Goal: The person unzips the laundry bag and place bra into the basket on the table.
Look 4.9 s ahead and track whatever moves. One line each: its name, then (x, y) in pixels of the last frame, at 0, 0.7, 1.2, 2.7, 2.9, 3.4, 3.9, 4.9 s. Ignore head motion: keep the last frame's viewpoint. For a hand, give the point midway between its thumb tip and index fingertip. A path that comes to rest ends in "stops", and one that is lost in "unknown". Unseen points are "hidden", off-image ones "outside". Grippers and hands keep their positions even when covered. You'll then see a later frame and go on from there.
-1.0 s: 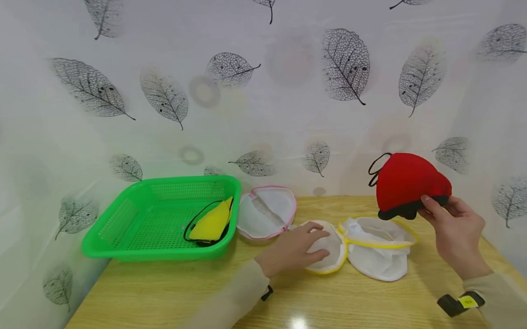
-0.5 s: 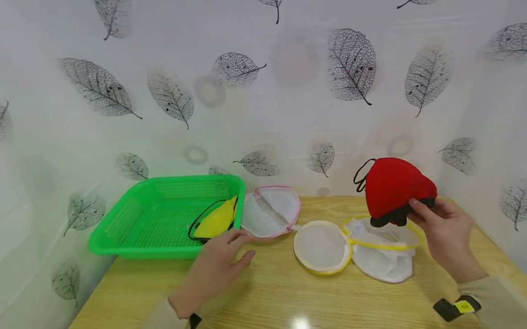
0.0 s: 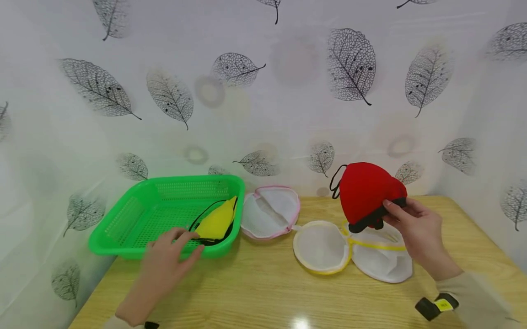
red bra with black trim: (370, 195) (317, 199) (282, 199) (205, 217) (202, 219) (195, 221) stops
left hand: (200, 244) (185, 252) stops
right hand: (391, 201) (337, 202) (304, 201) (221, 209) (222, 206) (256, 220) (353, 254) unknown

